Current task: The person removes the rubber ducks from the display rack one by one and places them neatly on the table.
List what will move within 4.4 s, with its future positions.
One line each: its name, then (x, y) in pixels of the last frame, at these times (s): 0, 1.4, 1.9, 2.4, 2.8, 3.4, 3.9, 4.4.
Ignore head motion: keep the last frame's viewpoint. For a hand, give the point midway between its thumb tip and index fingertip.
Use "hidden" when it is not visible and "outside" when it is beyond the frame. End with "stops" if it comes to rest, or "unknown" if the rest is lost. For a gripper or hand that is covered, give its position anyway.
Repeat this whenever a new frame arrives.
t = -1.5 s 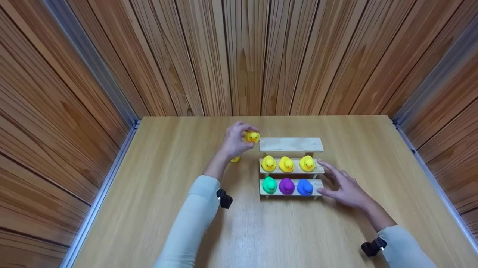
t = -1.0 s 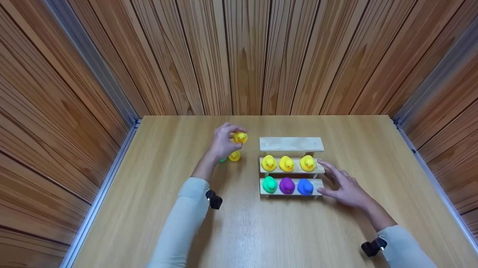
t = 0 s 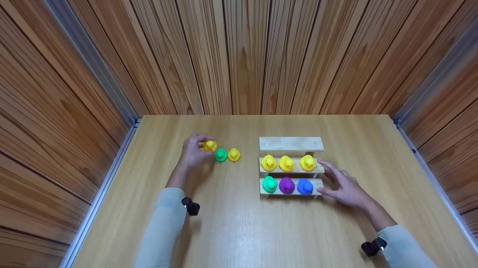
yellow rubber duck: (210, 146) (207, 156) stops
left hand: (217, 146) (212, 157) (213, 156) (214, 156) (216, 157) (223, 159) (237, 159) (253, 160)

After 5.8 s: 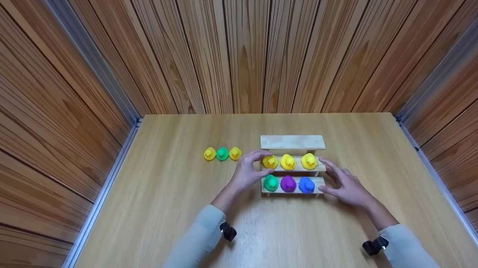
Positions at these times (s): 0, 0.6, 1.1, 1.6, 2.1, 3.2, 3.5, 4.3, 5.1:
yellow rubber duck: (270, 162) (270, 161) (270, 161) (262, 162) (247, 161) (234, 165) stops
left hand: (276, 162) (278, 161) (278, 161) (270, 162) (254, 162) (241, 164) stops

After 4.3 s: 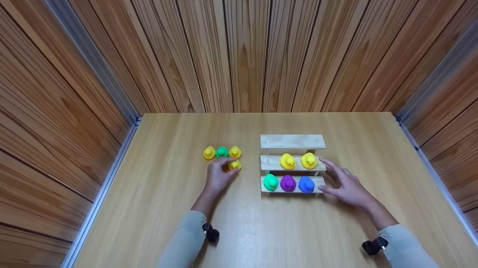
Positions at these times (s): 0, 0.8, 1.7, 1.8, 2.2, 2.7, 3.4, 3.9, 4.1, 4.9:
left hand: (241, 165) (241, 166) (241, 163) (243, 164) (250, 164) (264, 162) (288, 162) (295, 161) stops

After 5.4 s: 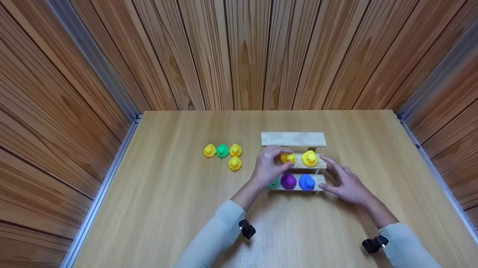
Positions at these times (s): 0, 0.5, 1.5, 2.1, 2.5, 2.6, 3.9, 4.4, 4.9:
yellow rubber duck: (288, 158) (282, 160) (263, 158) (247, 157) (239, 158) (236, 159) (221, 161) stops
left hand: (296, 158) (290, 160) (270, 158) (254, 158) (245, 159) (243, 160) (227, 160) (226, 163) (226, 165)

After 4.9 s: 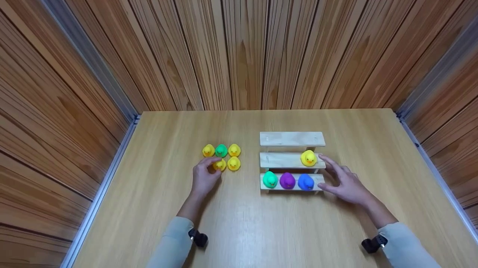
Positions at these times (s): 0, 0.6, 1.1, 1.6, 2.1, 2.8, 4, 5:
left hand: (225, 165) (225, 166) (225, 164) (229, 163) (240, 162) (260, 162) (295, 159) (313, 158)

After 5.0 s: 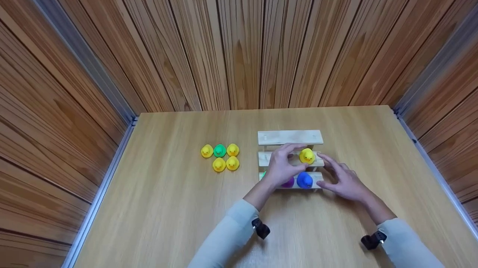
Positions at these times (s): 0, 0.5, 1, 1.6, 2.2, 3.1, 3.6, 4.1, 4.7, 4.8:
yellow rubber duck: (307, 156) (307, 156) (307, 156) (307, 156) (308, 157) (293, 157) (280, 158) (267, 158) (252, 160) (250, 160)
left hand: (311, 156) (314, 155) (316, 155) (316, 156) (315, 156) (301, 157) (288, 157) (275, 158) (259, 159) (256, 160)

